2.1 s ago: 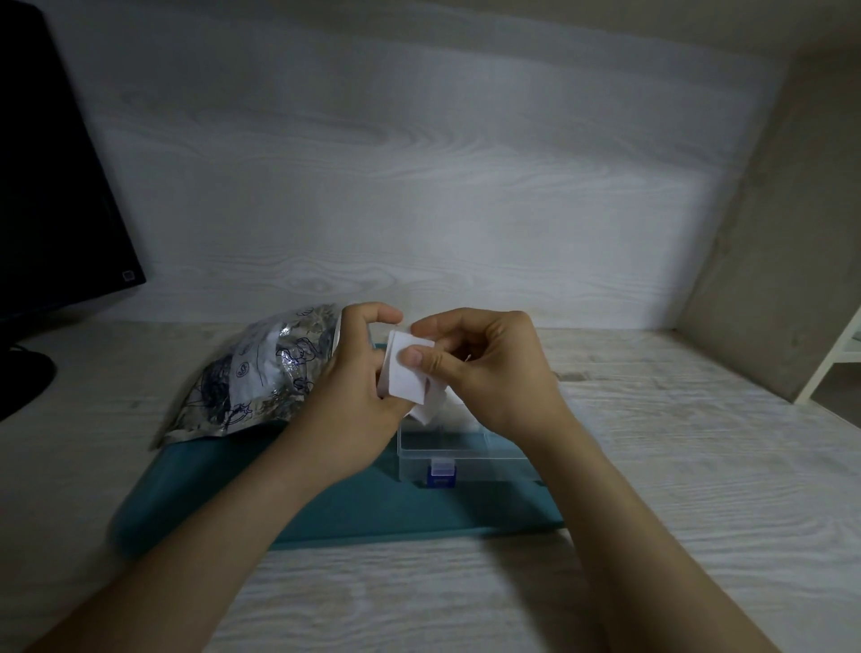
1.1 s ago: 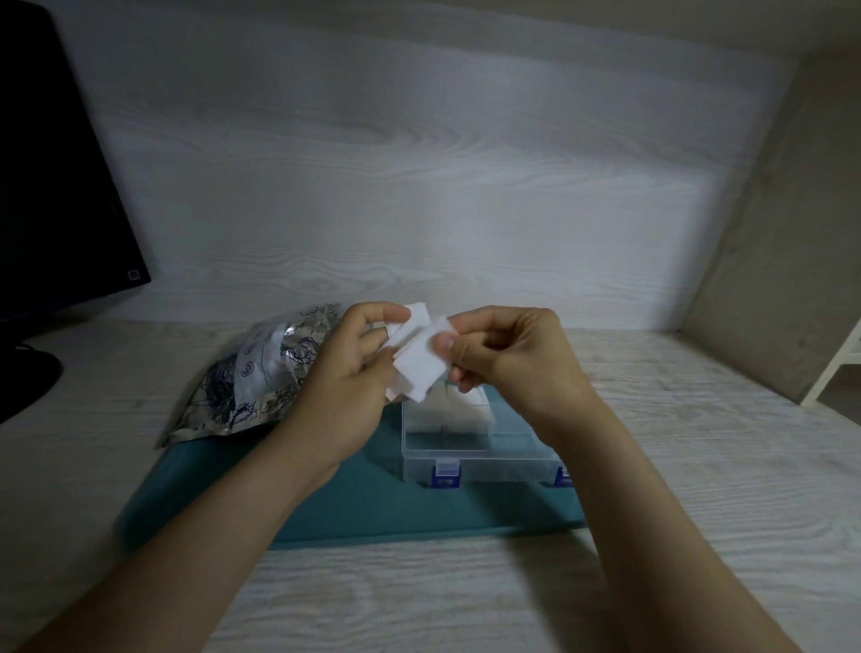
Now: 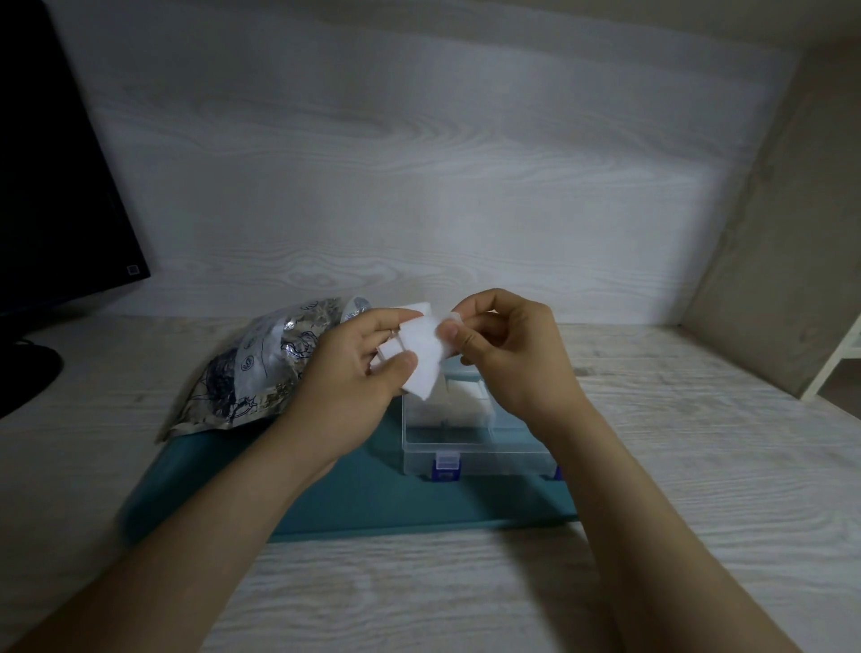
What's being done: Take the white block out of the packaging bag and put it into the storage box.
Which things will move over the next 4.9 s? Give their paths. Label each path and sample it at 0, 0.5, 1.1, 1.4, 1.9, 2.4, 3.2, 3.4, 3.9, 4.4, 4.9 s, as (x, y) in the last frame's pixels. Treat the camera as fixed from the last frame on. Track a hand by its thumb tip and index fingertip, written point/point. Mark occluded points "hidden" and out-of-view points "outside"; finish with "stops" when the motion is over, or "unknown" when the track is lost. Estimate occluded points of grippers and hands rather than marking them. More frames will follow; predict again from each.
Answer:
stack of white square pads: (418, 350) (421, 348) (418, 361) (414, 363) (402, 357) (419, 344) (390, 320) (418, 335) (403, 355) (398, 357) (408, 357)
left hand: (405, 360)/(418, 318) (396, 360)/(420, 319) (399, 342)/(432, 333) (417, 380)/(430, 332) (407, 363)/(400, 320) (391, 326)/(413, 319) (377, 328)/(387, 301) (382, 319)/(400, 312) (396, 342)/(444, 342) (382, 318)/(424, 339) (396, 320)/(440, 337)
right hand: (449, 327)/(456, 325) (447, 333)/(449, 319) (434, 338)/(440, 310) (448, 328)/(437, 330) (483, 312)/(474, 314) (425, 351)/(438, 344) (484, 335)/(463, 309) (443, 324)/(441, 298) (430, 332)/(426, 320) (376, 409)/(407, 358) (399, 395)/(426, 359)

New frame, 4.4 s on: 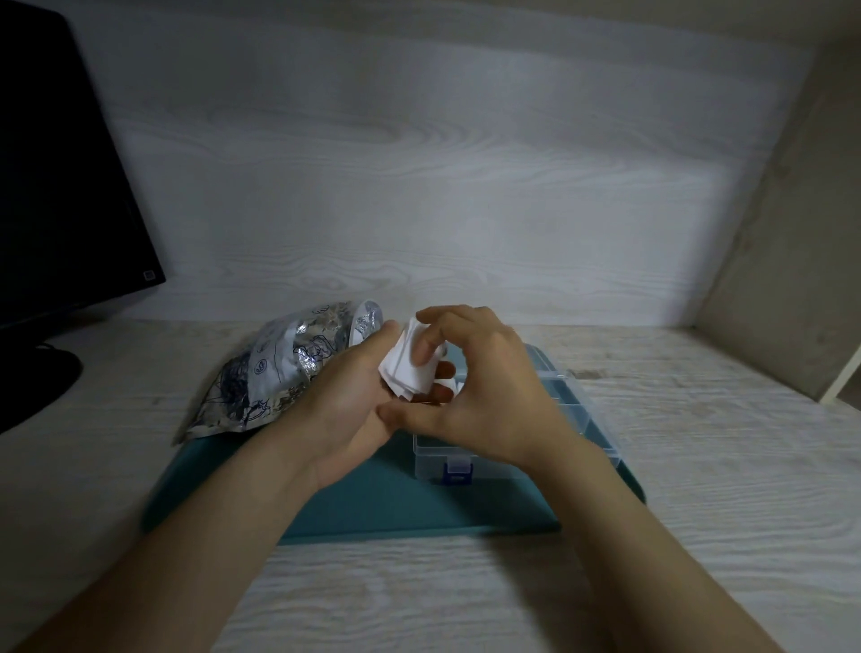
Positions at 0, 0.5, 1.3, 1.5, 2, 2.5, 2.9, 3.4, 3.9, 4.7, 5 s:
stack of white square pads: (409, 361) (419, 361) (438, 351) (502, 341) (514, 399) (510, 412) stops
left hand: (393, 322)/(434, 343) (407, 324)/(450, 340) (426, 346)/(414, 295) (436, 380)/(439, 330) (427, 414)/(475, 382) (456, 412)/(484, 392) (464, 414)/(488, 385) (347, 324)/(336, 319) (277, 327)/(303, 327) (290, 326)/(313, 332) (292, 327)/(314, 333)
right hand: (388, 413)/(418, 362) (410, 398)/(437, 363) (449, 346)/(440, 342) (511, 323)/(499, 321) (522, 385)/(539, 357) (506, 385)/(531, 381) (514, 350)/(534, 384) (414, 360)/(414, 361) (350, 334)/(356, 347) (362, 349)/(353, 359) (347, 391)/(339, 380)

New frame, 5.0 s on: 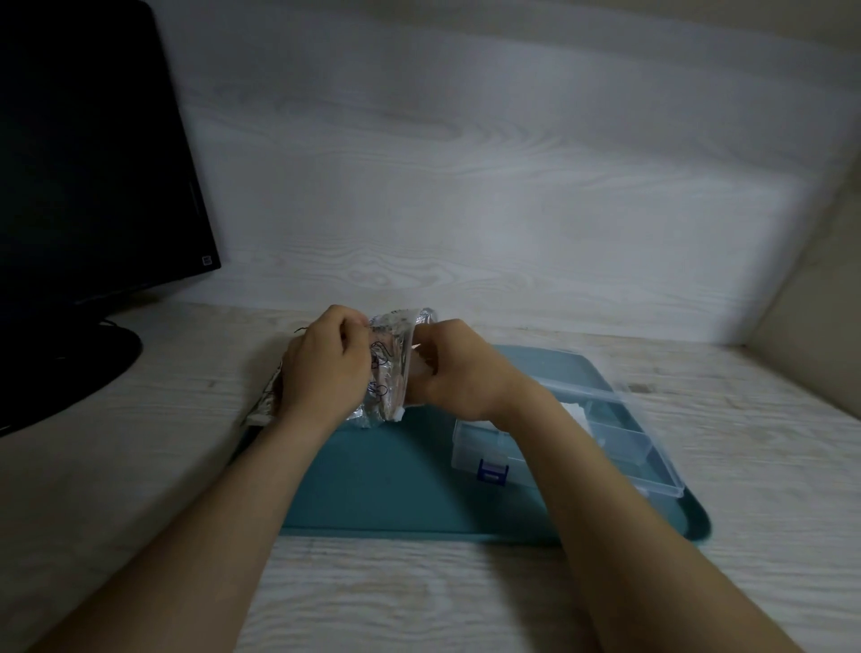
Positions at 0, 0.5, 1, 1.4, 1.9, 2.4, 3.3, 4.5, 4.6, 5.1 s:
stack of white square pads: hidden (451, 328) (519, 334) (521, 366) (506, 330) (470, 336) (469, 348) (473, 339) stops
silver foil packaging bag: (347, 373) (346, 367) (329, 366) stops
left hand: (350, 320)/(369, 328) (347, 314)/(358, 322) (452, 309)/(459, 294) (457, 337)/(467, 321) (454, 321)/(473, 320) (463, 333)/(476, 331) (451, 333)/(471, 338) (456, 325)/(477, 328) (456, 325)/(477, 329) (469, 347)/(485, 332)
right hand: (401, 388)/(395, 377) (464, 319)/(451, 296) (528, 326)/(512, 294) (528, 365)/(504, 336) (513, 336)/(513, 288) (477, 357)/(489, 296) (473, 378)/(478, 357) (504, 332)/(509, 320) (506, 333)/(506, 323) (486, 346)/(490, 324)

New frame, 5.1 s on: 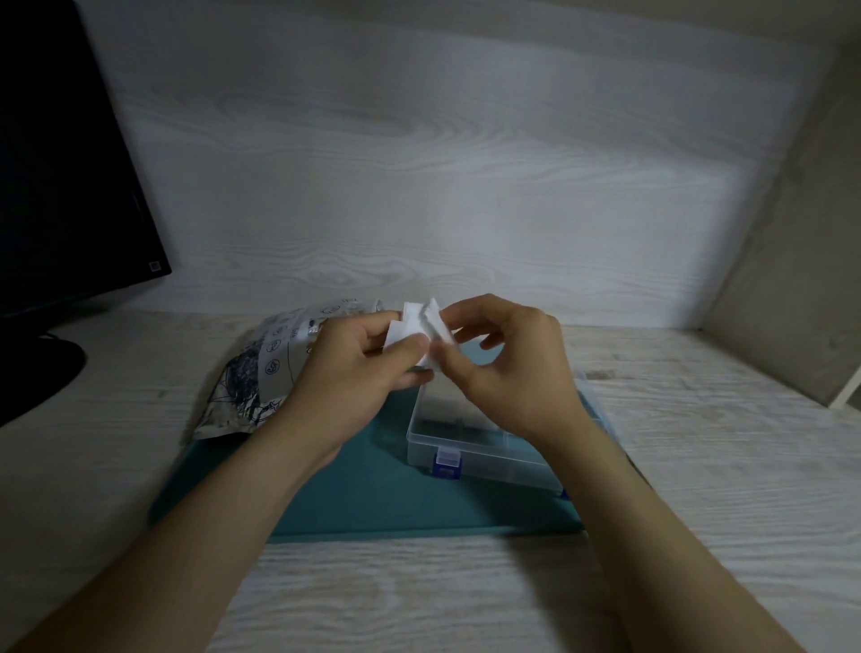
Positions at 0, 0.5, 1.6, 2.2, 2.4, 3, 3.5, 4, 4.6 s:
stack of white square pads: (418, 333) (428, 335) (428, 335) (423, 338) (412, 327) (409, 340) (420, 341) (408, 347) (416, 353)
left hand: (419, 342)/(435, 327) (402, 332)/(432, 333) (409, 328)/(434, 317) (407, 329)/(433, 320) (393, 321)/(417, 314) (398, 326)/(433, 324) (394, 351)/(425, 324) (392, 308)/(429, 330) (402, 308)/(429, 329)
right hand: (437, 341)/(440, 319) (456, 327)/(436, 313) (483, 311)/(448, 313) (460, 343)/(442, 335) (487, 317)/(474, 307) (430, 336)/(431, 321) (470, 313)/(455, 317) (435, 331)/(433, 318) (398, 377)/(424, 351)

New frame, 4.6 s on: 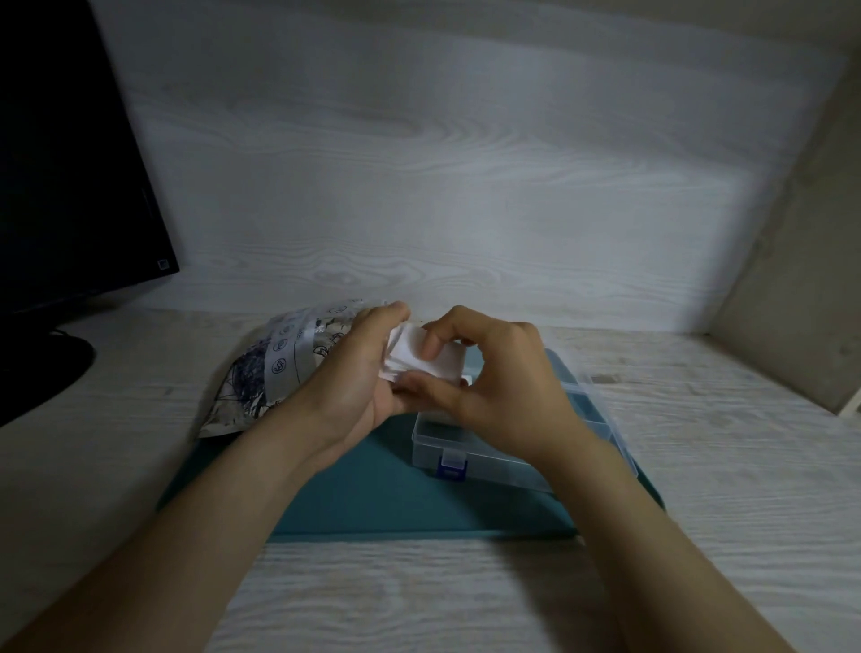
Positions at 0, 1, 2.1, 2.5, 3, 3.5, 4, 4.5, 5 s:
stack of white square pads: (422, 354) (439, 341) (443, 368) (431, 374) (553, 358) (565, 414) (559, 419) (566, 420) (573, 421)
silver foil packaging bag: (278, 368) (278, 368) (278, 368) (278, 368) (278, 368) (278, 368) (278, 368) (278, 368) (309, 361)
left hand: (409, 309)/(435, 330) (423, 349)/(423, 309) (435, 331)/(477, 352) (442, 374)/(478, 351) (476, 403)/(492, 384) (520, 441)/(501, 413) (522, 443)/(503, 411) (522, 442)/(506, 407) (319, 315)/(326, 329)
right hand: (404, 379)/(431, 353) (436, 358)/(447, 319) (420, 404)/(437, 311) (459, 351)/(447, 317) (567, 338)/(552, 333) (574, 392)/(571, 375) (581, 389)/(586, 386) (568, 390)/(564, 396) (410, 363)/(403, 334)

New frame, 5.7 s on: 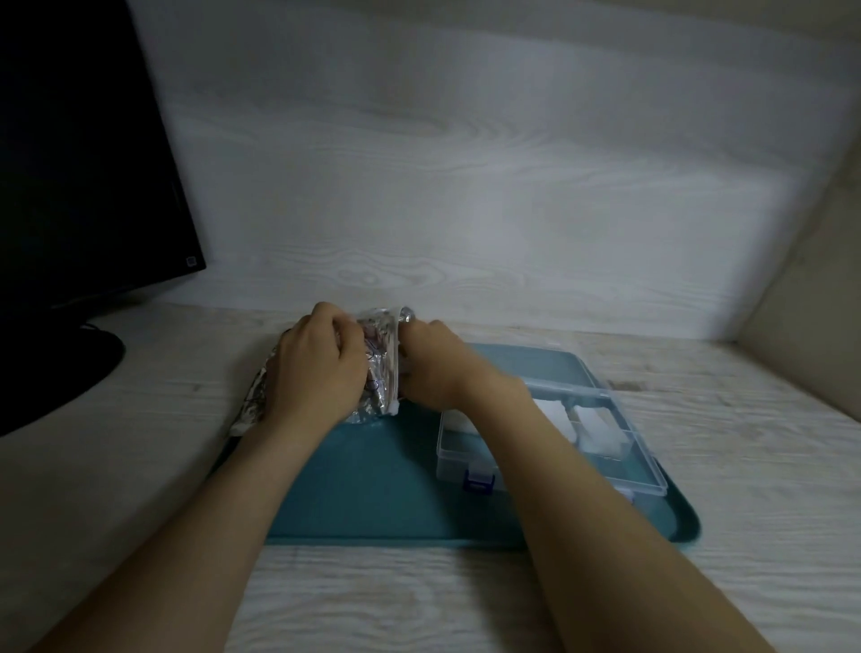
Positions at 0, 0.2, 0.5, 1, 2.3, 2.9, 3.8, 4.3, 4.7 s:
loose bunch of white square pads: hidden hidden (407, 346) (421, 333) (472, 314) (447, 325) (432, 324) stops
silver foil packaging bag: (336, 369) (336, 368) (336, 371) (336, 368) (307, 370) stops
left hand: (338, 320)/(348, 333) (339, 322)/(348, 333) (349, 320)/(354, 333) (349, 322)/(349, 327) (438, 318)/(429, 289) (445, 334)/(458, 311) (431, 342)/(454, 312) (436, 341)/(457, 313) (434, 341)/(451, 324)
right hand: (396, 378)/(389, 350) (417, 344)/(405, 334) (408, 367)/(396, 345) (423, 337)/(422, 343) (469, 316)/(468, 308) (497, 297)/(455, 306) (460, 336)/(470, 318) (451, 337)/(465, 329) (469, 319)/(456, 302)

